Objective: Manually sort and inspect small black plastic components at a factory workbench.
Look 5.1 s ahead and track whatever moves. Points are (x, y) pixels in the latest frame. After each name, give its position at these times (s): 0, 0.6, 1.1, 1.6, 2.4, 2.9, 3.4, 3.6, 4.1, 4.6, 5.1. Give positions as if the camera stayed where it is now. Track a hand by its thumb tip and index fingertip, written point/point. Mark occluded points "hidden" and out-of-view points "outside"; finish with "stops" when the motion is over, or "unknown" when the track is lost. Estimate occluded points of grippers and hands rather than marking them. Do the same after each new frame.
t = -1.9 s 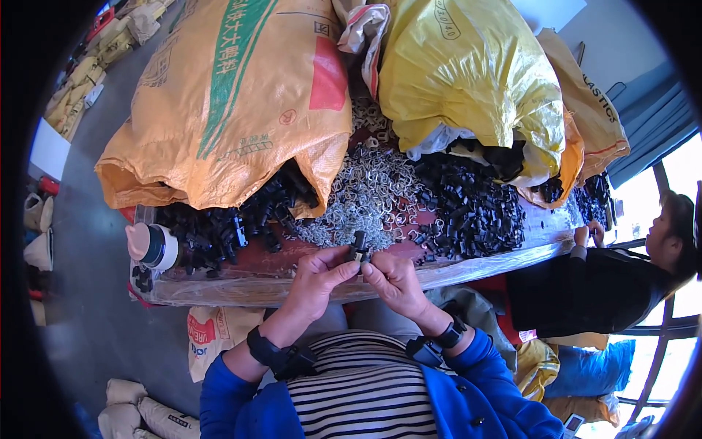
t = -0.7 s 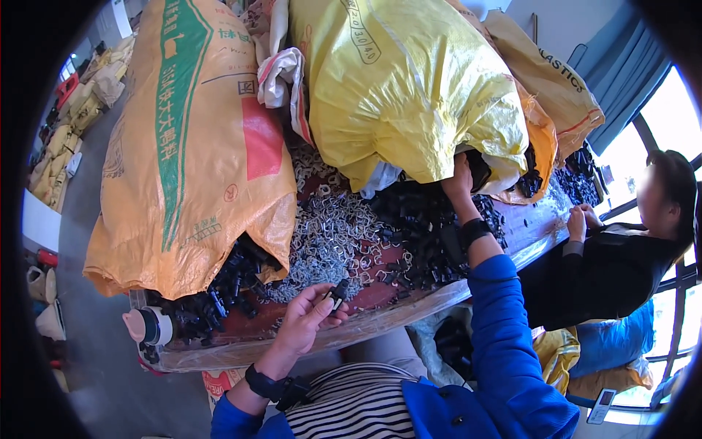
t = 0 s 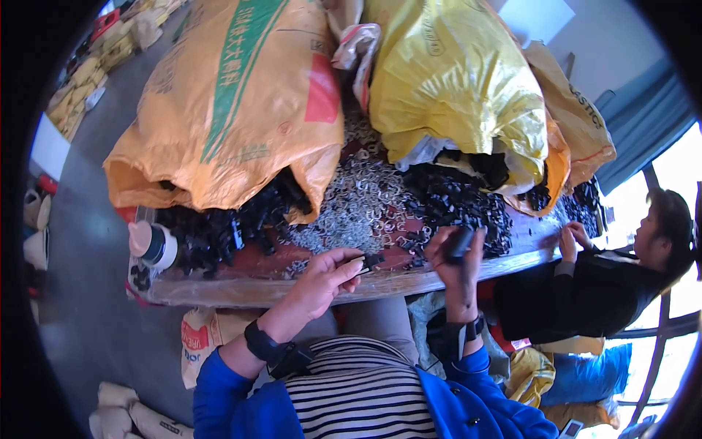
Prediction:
black plastic latch insert: (366, 262) (356, 275) (363, 280) hidden hidden hidden hidden hidden hidden hidden hidden
black plastic housing: (457, 244) (380, 276) (384, 283) (381, 287) (459, 329) hidden hidden hidden hidden hidden hidden
left hand: (356, 262)/(363, 254) (354, 274)/(359, 269) (371, 283)/(375, 268) (368, 284)/(365, 256) (298, 254)/(294, 232) (250, 249)/(247, 232) (260, 244)/(261, 232) (314, 268)/(316, 258) (349, 277)/(347, 276) (299, 255)/(292, 245) (257, 252)/(250, 239)
right hand: (477, 228)/(452, 227) (374, 288)/(371, 259) (375, 299)/(373, 263) (387, 314)/(358, 265) (458, 326)/(462, 317) (411, 276)/(414, 272) (406, 265)/(409, 263) (388, 273)/(390, 272) (358, 274)/(353, 276) (353, 266)/(349, 267) (369, 268)/(367, 268)

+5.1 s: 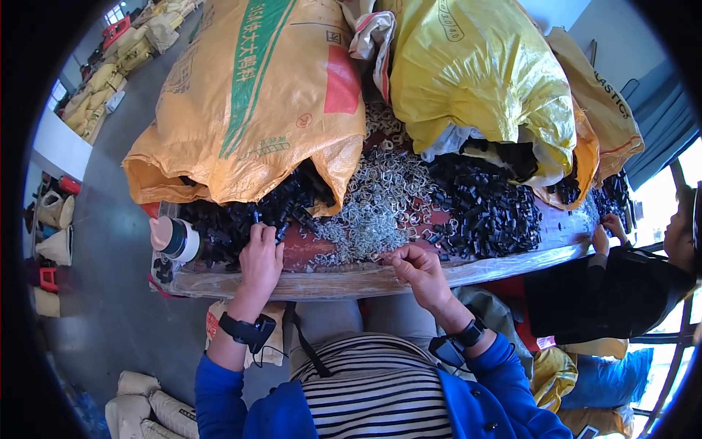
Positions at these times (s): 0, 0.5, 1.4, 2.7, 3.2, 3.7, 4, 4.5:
black plastic latch insert: (257, 218) (360, 253) (377, 271) (369, 252) (380, 228) (378, 237) (371, 236) (382, 249)
small metal ring clip: hidden hidden hidden (409, 197) (406, 217) (392, 244) (391, 242) (384, 256)
left hand: (280, 244)/(272, 230) (344, 253)/(353, 248) (368, 276)/(379, 271) (359, 257)/(370, 253) (372, 236)/(381, 232) (368, 247)/(376, 238) (364, 245)/(372, 238) (370, 256)/(379, 249)
right hand: (393, 260)/(391, 260) (372, 267)/(374, 264) (392, 268)/(392, 262) (413, 200)/(416, 199) (410, 216)/(408, 221) (397, 246)/(395, 249) (397, 243)/(396, 245) (390, 260)/(393, 256)

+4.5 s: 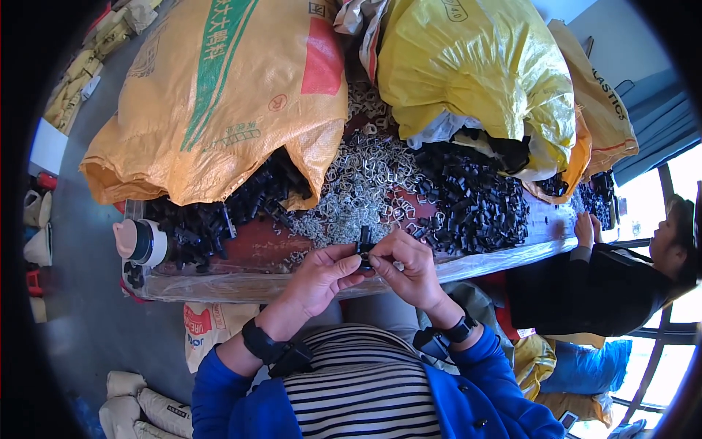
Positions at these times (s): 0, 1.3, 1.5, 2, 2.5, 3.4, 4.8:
black plastic latch insert: (365, 248) (370, 268) (370, 267) (362, 262) (366, 262) (328, 222) (369, 246)
small metal ring clip: (369, 258) (370, 276) (373, 276) (362, 271) hidden hidden hidden
cream plastic clip: hidden hidden hidden hidden hidden (371, 146) (376, 259)
left hand: (352, 256)/(362, 248) (357, 274)/(368, 267) (359, 275)/(369, 267) (351, 268)/(361, 265) (354, 271)/(364, 267) (319, 231)/(332, 227) (359, 252)/(365, 249)
right hand: (375, 261)/(378, 257) (380, 279)/(380, 275) (382, 280)/(384, 278) (372, 276)/(372, 275) (369, 277)/(373, 256) (374, 144)/(378, 142) (384, 265)/(391, 260)

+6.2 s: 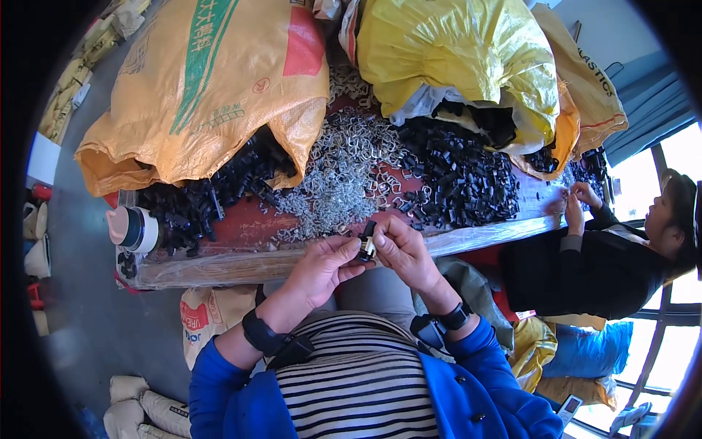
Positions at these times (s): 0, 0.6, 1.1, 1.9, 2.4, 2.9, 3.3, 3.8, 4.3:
black plastic latch insert: (366, 241) (353, 231) (358, 238) (361, 228) (366, 231) (367, 231) (378, 247) (356, 227) (351, 224)
cream plastic clip: (367, 247) (353, 237) (358, 245) (361, 236) (366, 240) (365, 241) (358, 236) (350, 231) (345, 229)
small black plastic cap: hidden hidden (432, 205) (408, 214) (381, 243) (373, 239) (379, 254) hidden hidden
left hand: (353, 241)/(364, 240) (346, 233)/(356, 236) (350, 239)/(359, 240) (354, 231)/(361, 232) (358, 236)/(363, 233) (359, 238)/(365, 231) (369, 250)/(380, 249) (345, 225)/(353, 231) (339, 223)/(347, 218)
right hand: (377, 236)/(376, 239) (410, 222)/(418, 214) (430, 208)/(433, 207) (410, 213)/(407, 214) (387, 240)/(382, 230) (372, 245)/(375, 227) (378, 256)/(380, 240) (452, 107)/(458, 97) (446, 98)/(454, 85)

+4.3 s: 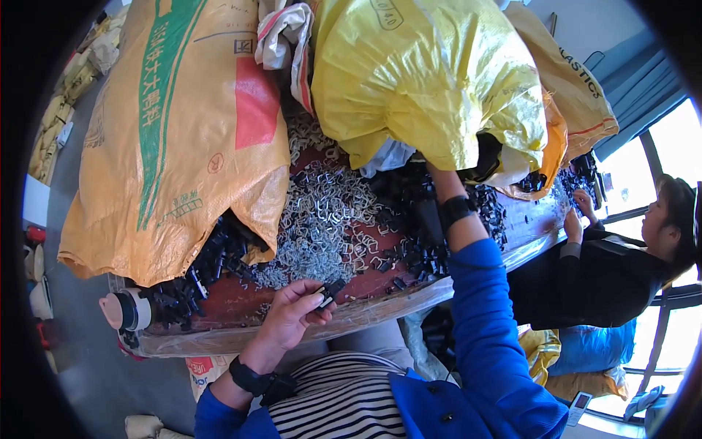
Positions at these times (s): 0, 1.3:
black plastic latch insert: (329, 293) (342, 314)
cream plastic clip: (324, 299) (341, 313)
left hand: (316, 295)/(324, 285) (339, 313)/(346, 306)
right hand: (419, 133)/(427, 115) (359, 331)/(364, 300)

